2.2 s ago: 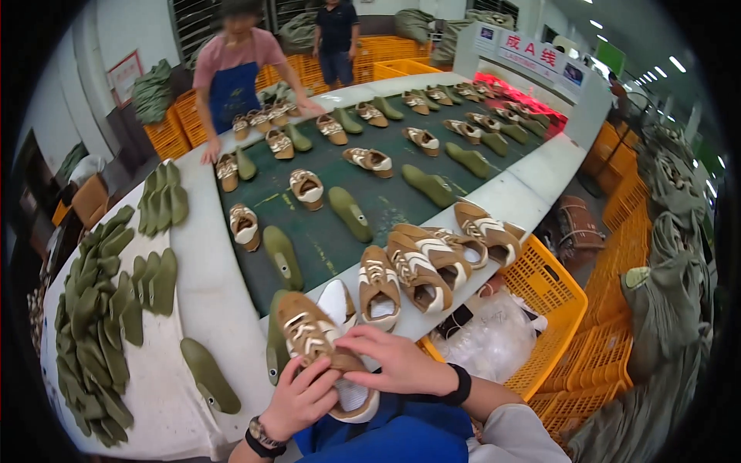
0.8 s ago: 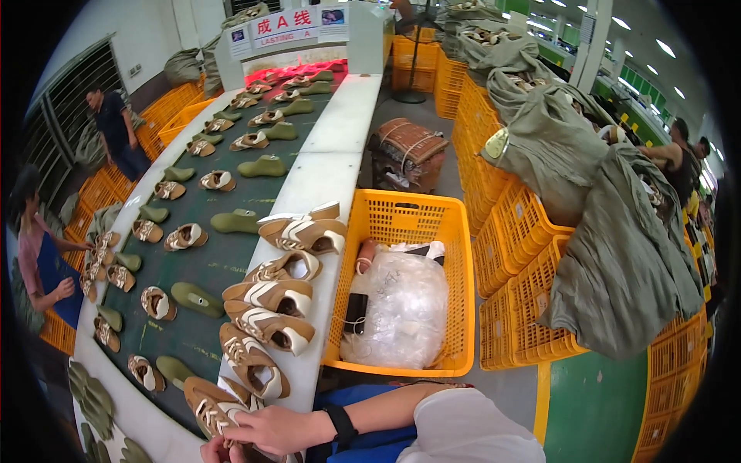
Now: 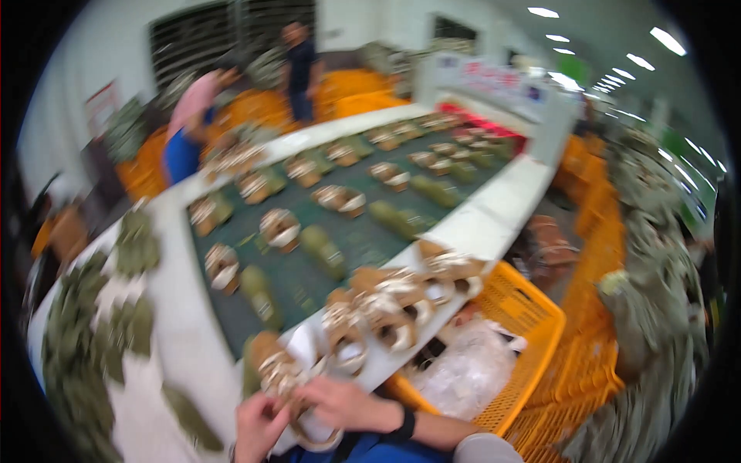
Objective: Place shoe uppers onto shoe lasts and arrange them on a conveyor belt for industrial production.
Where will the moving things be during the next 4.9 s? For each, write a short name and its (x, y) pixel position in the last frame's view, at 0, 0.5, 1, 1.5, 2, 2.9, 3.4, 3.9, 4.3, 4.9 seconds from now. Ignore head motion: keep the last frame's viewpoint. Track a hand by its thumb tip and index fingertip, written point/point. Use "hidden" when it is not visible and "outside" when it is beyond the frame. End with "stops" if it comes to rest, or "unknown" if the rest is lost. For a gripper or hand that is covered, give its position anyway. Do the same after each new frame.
brown shoe upper with white stripes: (289, 388) (292, 399) (298, 390) (303, 380) (297, 375) (294, 388) (298, 374) (291, 373) (286, 376) (285, 374)
left hand: (283, 407)/(277, 408) (308, 404)/(302, 392) (314, 399)/(308, 384) (325, 395)/(319, 382) (317, 401)/(317, 394) (300, 404)/(297, 402) (316, 410)/(296, 388) (289, 399)/(282, 386) (281, 401)/(262, 388) (271, 400)/(247, 381)
right hand: (318, 406)/(296, 390) (305, 405)/(303, 396) (312, 393)/(316, 390) (317, 386)/(320, 386) (316, 386)/(320, 389) (309, 407)/(309, 406) (306, 387)/(306, 386) (299, 400)/(282, 389) (304, 398)/(291, 391) (303, 408)/(296, 407)

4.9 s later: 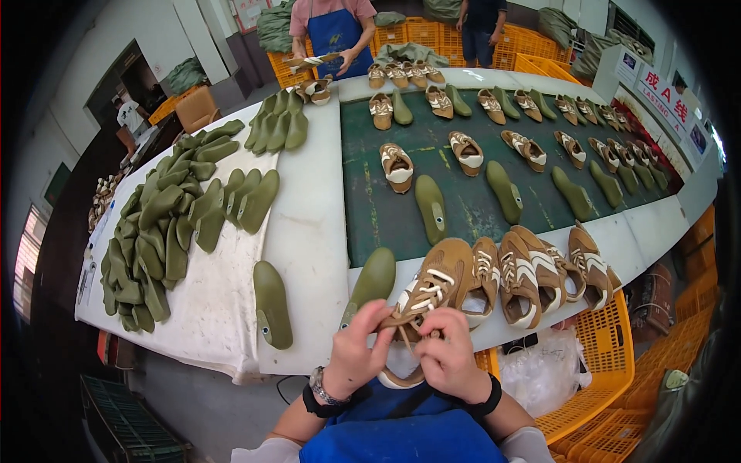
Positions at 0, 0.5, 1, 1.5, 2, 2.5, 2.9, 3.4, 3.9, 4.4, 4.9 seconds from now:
brown shoe upper with white stripes: (426, 307) (415, 303) (412, 308) (429, 297) (453, 291) (448, 300) (448, 299) (449, 275) (486, 228) (457, 252) (473, 279)
green plastic shoe last: (272, 303) (272, 303) (272, 303) (272, 303) (268, 302) (341, 287) (328, 285) (308, 283) (300, 294) stops
green plastic shoe last: (259, 200) (259, 200) (259, 200) (259, 200) (259, 200) (259, 200) (259, 200) (259, 200) (259, 200) (275, 207) (303, 209)
green plastic shoe last: (244, 196) (244, 196) (244, 196) (244, 196) (244, 196) (244, 196) (244, 196) (244, 196) (252, 197) (263, 206) (284, 248)
green plastic shoe last: (233, 191) (233, 191) (233, 191) (233, 191) (233, 191) (233, 191) (233, 191) (233, 191) (230, 188) (238, 193) (246, 223)
left hand: (392, 328)/(380, 298) (395, 330)/(403, 308) (390, 339)/(406, 336) (418, 371)/(417, 338) (273, 311)/(261, 295) (377, 317)/(356, 302) (349, 318)/(334, 314) (329, 303)/(317, 289) (251, 197)/(239, 194) (259, 214)/(248, 218) (271, 244)/(258, 238)
right hand: (421, 351)/(419, 349) (429, 330)/(440, 310) (435, 323)/(442, 312) (442, 319)/(446, 308) (474, 309)/(478, 297) (467, 315)/(472, 302) (467, 311)/(471, 296) (469, 299)/(470, 284) (501, 282)/(506, 265) (476, 285)/(479, 269) (490, 298)/(494, 281)

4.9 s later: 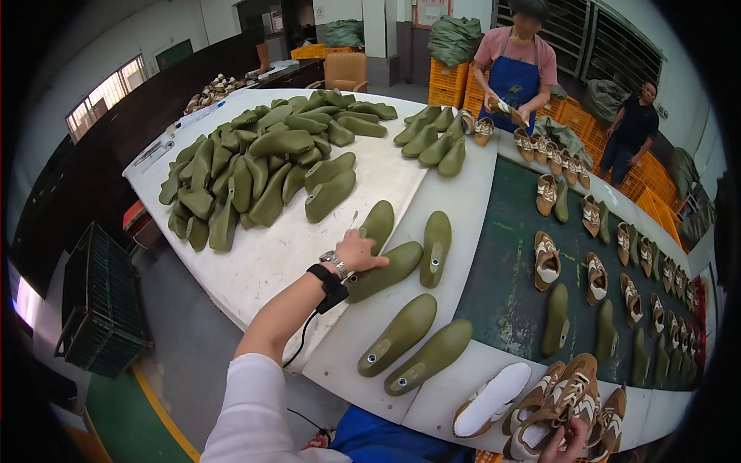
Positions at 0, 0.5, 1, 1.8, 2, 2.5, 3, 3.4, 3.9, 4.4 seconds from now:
brown shoe upper with white stripes: (558, 407) (558, 411) (540, 404) (538, 373) (551, 363) (532, 347) (514, 363) (531, 396) (563, 407) (568, 411)
green plastic shoe last: (435, 248) (432, 257) (420, 284) (420, 284) (420, 284) (420, 284) (420, 284) (420, 284) (480, 273) (500, 274)
green plastic shoe last: (375, 228) (374, 246) stops
green plastic shoe last: (330, 196) (330, 196) (330, 196) (330, 196) (330, 194) (356, 230) stops
green plastic shoe last: (329, 171) (329, 171) (329, 171) (329, 171) (329, 171) (318, 173) (333, 205) (338, 225) stops
left hand: (383, 262)/(369, 245) (432, 264)/(437, 257) (366, 284)/(351, 273) (347, 213)/(344, 203) (323, 201)/(313, 193) (307, 181)/(302, 176) (318, 220)/(307, 218) (373, 289)/(379, 263) (470, 281)/(476, 263) (493, 290)/(496, 264)
right hand: (560, 429)/(572, 417) (551, 435)/(562, 426) (543, 425)/(554, 415) (538, 409)/(545, 397) (544, 409)/(553, 395) (530, 394)/(536, 379) (514, 400)/(523, 390) (524, 420)/(533, 412) (533, 442)/(543, 435) (540, 437)/(550, 430)

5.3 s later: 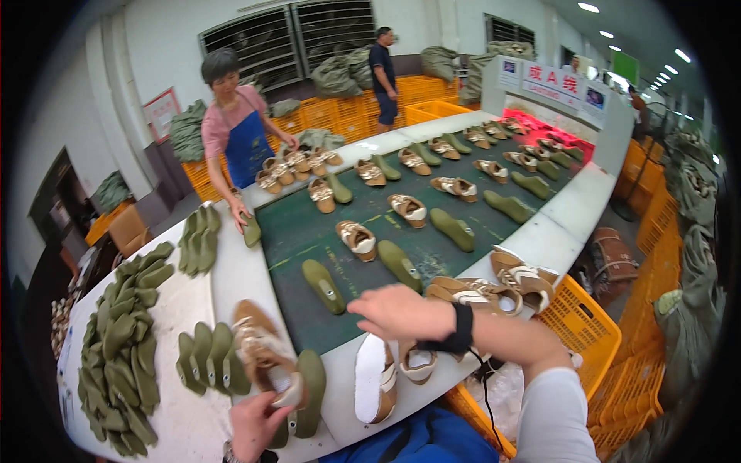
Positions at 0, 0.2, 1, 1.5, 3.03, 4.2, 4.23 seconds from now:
brown shoe upper with white stripes: (266, 353) (237, 364) (226, 357) (290, 271) (301, 264) stops
brown shoe upper with white stripes: (417, 357) (417, 357) (417, 357) (408, 348) (345, 390) (340, 398) (339, 401)
green plastic shoe last: (323, 286) (323, 286) (334, 288) stops
left hand: (292, 410)/(278, 402) (261, 410)/(248, 400) (261, 408)/(246, 401) (297, 296)/(290, 293) (316, 400)/(329, 384) (342, 414)/(331, 408) (341, 417)/(330, 410)
right hand: (364, 324)/(359, 313) (351, 274)/(349, 271) (335, 297)/(332, 281) (441, 369)/(429, 354) (387, 391)/(379, 377) (361, 403)/(364, 394) (360, 404)/(361, 392)

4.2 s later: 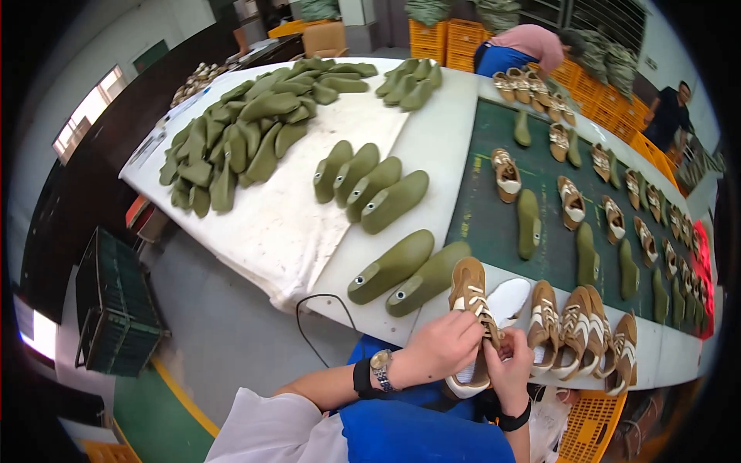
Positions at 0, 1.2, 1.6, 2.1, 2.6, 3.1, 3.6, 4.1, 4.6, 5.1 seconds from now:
brown shoe upper with white stripes: (470, 324) (543, 322) stops
left hand: (472, 344)/(474, 331) (439, 309)/(446, 283) (399, 307)/(398, 279) (423, 301)/(430, 273) (428, 300)/(433, 274) (540, 338)/(585, 322) unknown
right hand: (487, 343)/(499, 333) (554, 332)/(569, 312) (576, 347)/(584, 336) (481, 410)/(497, 409) (490, 406)/(495, 402) (494, 404)/(498, 401) (484, 397)/(487, 395) (489, 409)/(492, 406) (492, 403)/(496, 400) (494, 406)/(499, 400)

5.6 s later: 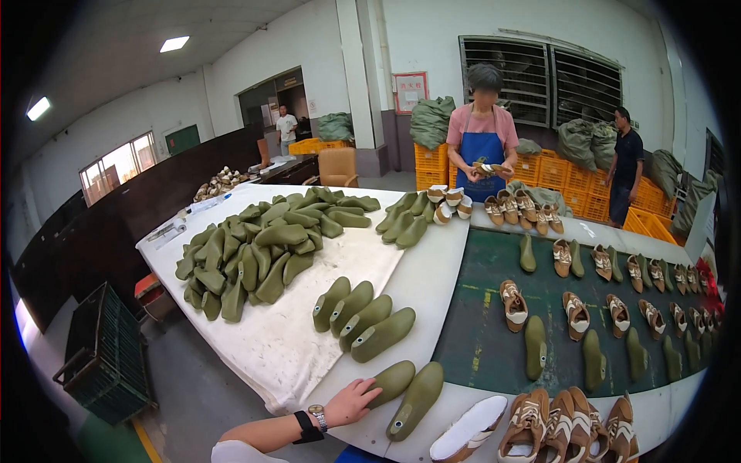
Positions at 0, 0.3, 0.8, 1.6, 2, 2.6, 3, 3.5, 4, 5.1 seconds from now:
brown shoe upper with white stripes: hidden hidden hidden (410, 273) (410, 274) (423, 273) (419, 279) (424, 280) (388, 350) (345, 388)
green plastic shoe last: (387, 384) (387, 386) (453, 332) (462, 337) stops
left hand: (368, 409)/(381, 388) (373, 403)/(382, 381) (449, 337)/(449, 322) (423, 329)/(424, 309) (408, 299)/(395, 283) (417, 299)/(411, 283) (440, 302)/(422, 294) (430, 303)/(422, 301) (357, 368)/(361, 352) (379, 411)/(364, 408)

